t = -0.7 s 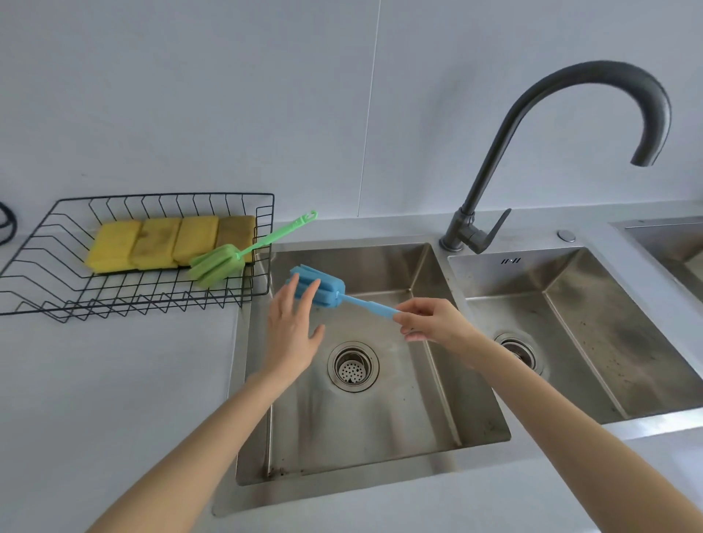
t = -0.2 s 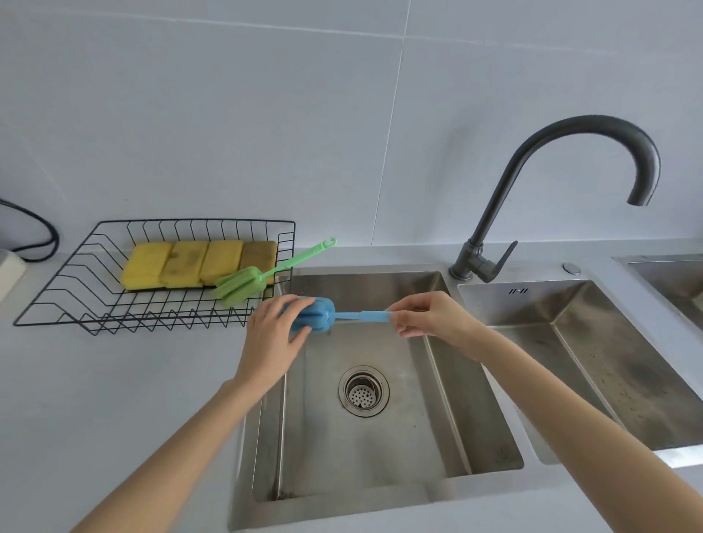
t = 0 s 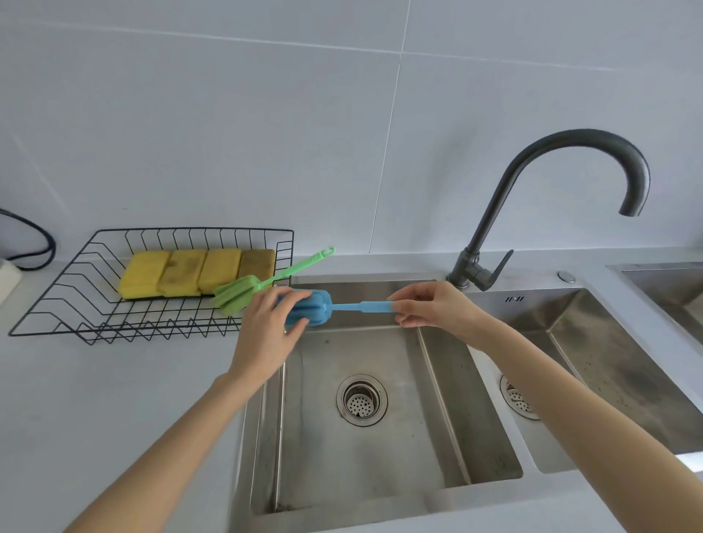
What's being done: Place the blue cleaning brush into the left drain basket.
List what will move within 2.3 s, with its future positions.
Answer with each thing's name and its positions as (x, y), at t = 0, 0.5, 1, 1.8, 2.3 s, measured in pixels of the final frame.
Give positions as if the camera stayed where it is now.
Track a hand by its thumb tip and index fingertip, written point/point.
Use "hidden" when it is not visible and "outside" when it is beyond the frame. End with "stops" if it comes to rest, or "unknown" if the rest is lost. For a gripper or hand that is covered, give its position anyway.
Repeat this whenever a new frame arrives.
blue cleaning brush: (341, 307) (305, 275) (272, 275) (270, 299) (271, 303)
left hand: (300, 320)/(302, 293) (262, 295)/(260, 271) (229, 286)/(231, 264) (235, 310)/(237, 300) (233, 310)/(238, 296)
right hand: (391, 303)/(386, 300) (365, 259)/(359, 253) (324, 253)/(320, 255) (312, 275)/(311, 278) (315, 284)/(313, 284)

